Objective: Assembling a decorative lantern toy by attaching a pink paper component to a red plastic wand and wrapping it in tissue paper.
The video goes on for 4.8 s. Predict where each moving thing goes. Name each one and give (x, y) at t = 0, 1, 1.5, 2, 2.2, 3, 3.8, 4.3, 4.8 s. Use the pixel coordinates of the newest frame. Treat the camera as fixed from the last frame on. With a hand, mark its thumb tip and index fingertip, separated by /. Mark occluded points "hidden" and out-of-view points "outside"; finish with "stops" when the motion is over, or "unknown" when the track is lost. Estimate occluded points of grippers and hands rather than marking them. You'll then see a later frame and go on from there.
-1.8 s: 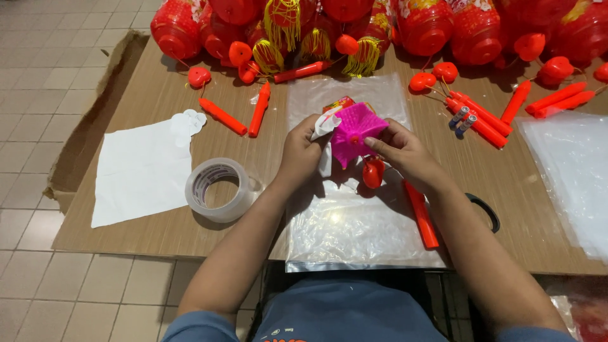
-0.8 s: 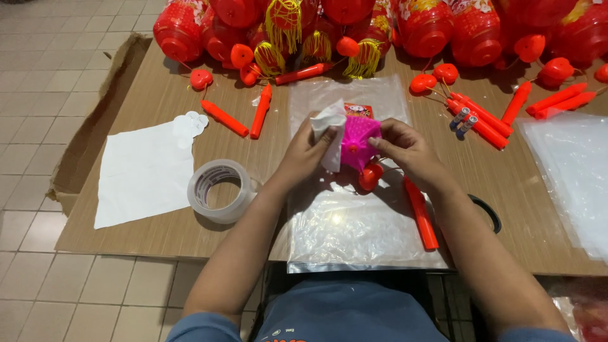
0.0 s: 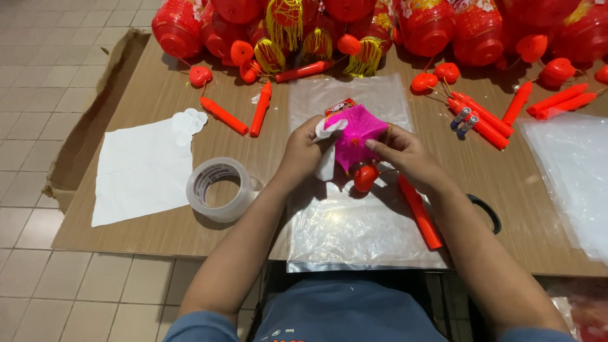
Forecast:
crumpled white tissue: (328, 140) (335, 132) (337, 138) (336, 152) (334, 146) stops
left hand: (341, 135)/(341, 131) (352, 143)/(337, 121) (337, 141)/(339, 135) (346, 153)/(348, 142) (337, 140)/(339, 134) (342, 149)/(341, 140) (343, 149)/(342, 140) (343, 145)/(333, 141) (348, 143)/(340, 134)
right hand: (365, 145)/(364, 138) (367, 146)/(364, 141) (368, 148)/(364, 146) (368, 147)/(366, 138) (373, 138)/(374, 130) (372, 139)/(367, 136) stops

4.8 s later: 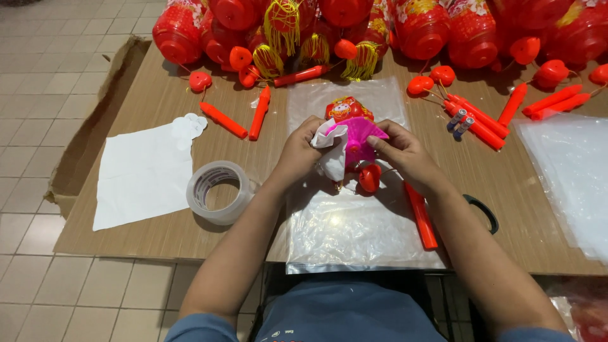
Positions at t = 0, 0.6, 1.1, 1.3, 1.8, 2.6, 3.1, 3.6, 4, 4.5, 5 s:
red toy lantern with pink roof: (357, 135) (357, 135) (358, 146) (358, 160) (361, 153) (357, 156) (365, 151) (359, 157) (361, 158) (359, 151) (354, 155)
crumpled white tissue: (331, 146) (331, 145) (324, 137) (331, 155) (336, 158) (332, 156) (343, 139) (340, 138) (343, 144) (338, 142) (332, 141)
left hand: (345, 146)/(337, 137) (344, 142)/(333, 128) (328, 131)/(327, 123) (341, 136)/(334, 124) (339, 155)/(325, 129) (329, 126)/(331, 129) (338, 149)/(334, 121) (335, 132)/(338, 120) (345, 148)/(350, 128) (341, 147)/(329, 118) (336, 134)/(328, 117)
right hand: (369, 138)/(365, 135) (370, 138)/(365, 136) (365, 144)/(364, 142) (357, 160)/(356, 158) (361, 149)/(359, 148) (359, 151)/(355, 152) (368, 139)/(364, 139) (360, 148)/(355, 147) (363, 145)/(359, 144) (358, 152)/(355, 143) (358, 156)/(354, 149)

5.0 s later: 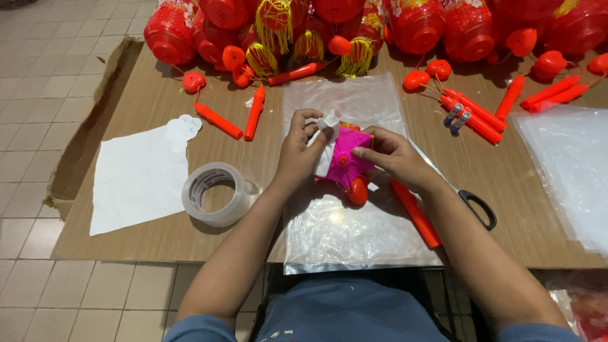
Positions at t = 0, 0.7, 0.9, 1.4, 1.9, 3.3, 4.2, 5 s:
crumpled white tissue: (326, 140) (331, 138) (330, 139) (322, 136) (339, 137) (310, 125) (338, 151) (328, 152)
left hand: (330, 132)/(322, 116) (336, 142)/(321, 119) (337, 138)/(320, 118) (319, 125)/(314, 123) (335, 134)/(336, 128) (307, 120)/(313, 116) (342, 152)/(342, 140) (337, 138)/(322, 121)
right hand: (353, 155)/(349, 147) (355, 148)/(351, 143) (354, 152)/(351, 143) (359, 145)/(365, 143) (354, 149)/(351, 142) (352, 154)/(352, 142) (357, 154)/(351, 142) (357, 146)/(358, 143)

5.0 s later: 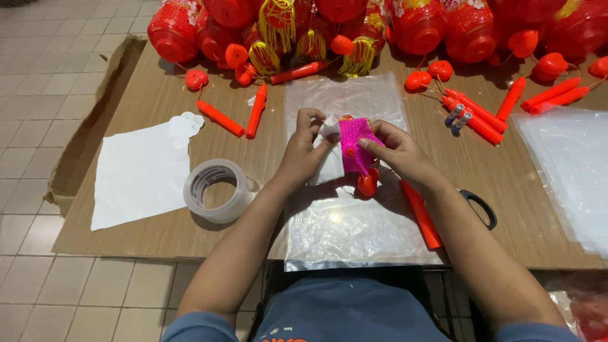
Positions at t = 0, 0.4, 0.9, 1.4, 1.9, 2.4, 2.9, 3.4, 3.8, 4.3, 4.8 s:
crumpled white tissue: (330, 150) (329, 148) (330, 151) (312, 132) (331, 144) (327, 159) (320, 142) (332, 142) (325, 142) (276, 113) (327, 127)
left hand: (339, 137)/(324, 120) (342, 143)/(322, 116) (323, 126)/(315, 109) (305, 113)/(295, 90) (338, 132)/(338, 116) (337, 131)/(339, 131) (312, 116)/(317, 96) (332, 142)/(324, 125) (321, 133)/(330, 125) (260, 110)/(260, 96) (347, 147)/(340, 134)
right hand: (358, 144)/(360, 142) (360, 145)/(351, 137) (357, 143)/(356, 142) (357, 143)/(358, 146) (356, 140)/(355, 144) (360, 141)/(356, 132) (359, 148)/(355, 135) (362, 145)/(354, 131) stops

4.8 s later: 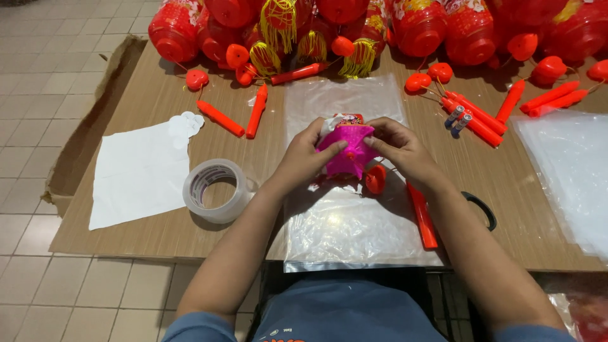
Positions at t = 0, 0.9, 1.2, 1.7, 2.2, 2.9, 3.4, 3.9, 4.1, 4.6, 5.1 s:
red toy lantern with pink roof: (349, 146) (348, 138) (350, 141) (348, 142) (358, 122) (366, 142) (358, 161) (364, 146) (358, 159) (365, 154) (361, 164)
crumpled white tissue: (328, 127) (310, 125) (327, 118) (328, 131) (335, 134) (355, 152) (335, 135) (353, 156) (331, 130) (324, 128) (344, 143)
left hand: (348, 148)/(341, 135) (302, 113)/(311, 120) (335, 134)/(342, 112) (338, 137)/(330, 126) (338, 134)/(341, 134) (355, 151)/(349, 141) (340, 135)/(330, 133) (357, 153)/(350, 145) (337, 129)/(329, 126) (324, 123)/(323, 126) (348, 140)/(340, 137)
right hand: (364, 141)/(357, 129) (361, 141)/(356, 137) (357, 143)/(353, 141) (353, 146)/(349, 143) (384, 115)/(368, 117) (373, 134)/(356, 121) (360, 159)/(348, 126) (371, 145)/(362, 119) (360, 160)/(348, 124) (388, 136)/(365, 134) (365, 156)/(352, 124)

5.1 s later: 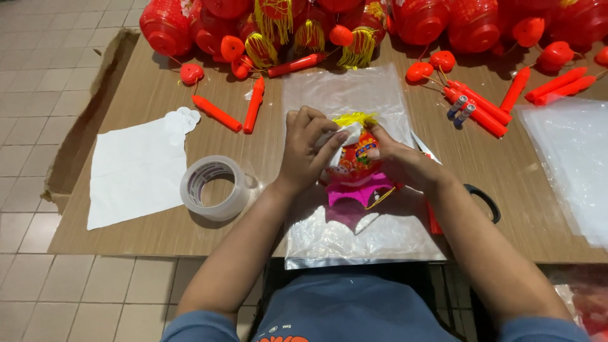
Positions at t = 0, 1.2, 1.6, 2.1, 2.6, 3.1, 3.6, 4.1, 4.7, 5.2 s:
red toy lantern with pink roof: (360, 160) (365, 132) (367, 130) (363, 150) (356, 157) (353, 139) (352, 152) (346, 158) (356, 156) (365, 133)
crumpled white tissue: (342, 139) (351, 150) (349, 151) (337, 147) (330, 128) (348, 145) (337, 140) (326, 129) (335, 123) (347, 134)
left hand: (346, 136)/(338, 132) (351, 151)/(345, 144) (352, 153)/(341, 146) (348, 143)/(328, 137) (340, 130)/(316, 134) (354, 148)/(342, 140) (347, 138)/(330, 133) (335, 127)/(318, 129) (334, 126)/(331, 128) (342, 141)/(347, 121)
right hand: (364, 151)/(350, 119) (399, 114)/(366, 105) (375, 128)/(375, 99) (364, 150)/(360, 111) (355, 159)/(350, 119) (358, 164)/(362, 114) (351, 178)/(355, 119) (352, 179)/(348, 118) (363, 160)/(347, 125) (370, 140)/(368, 107)

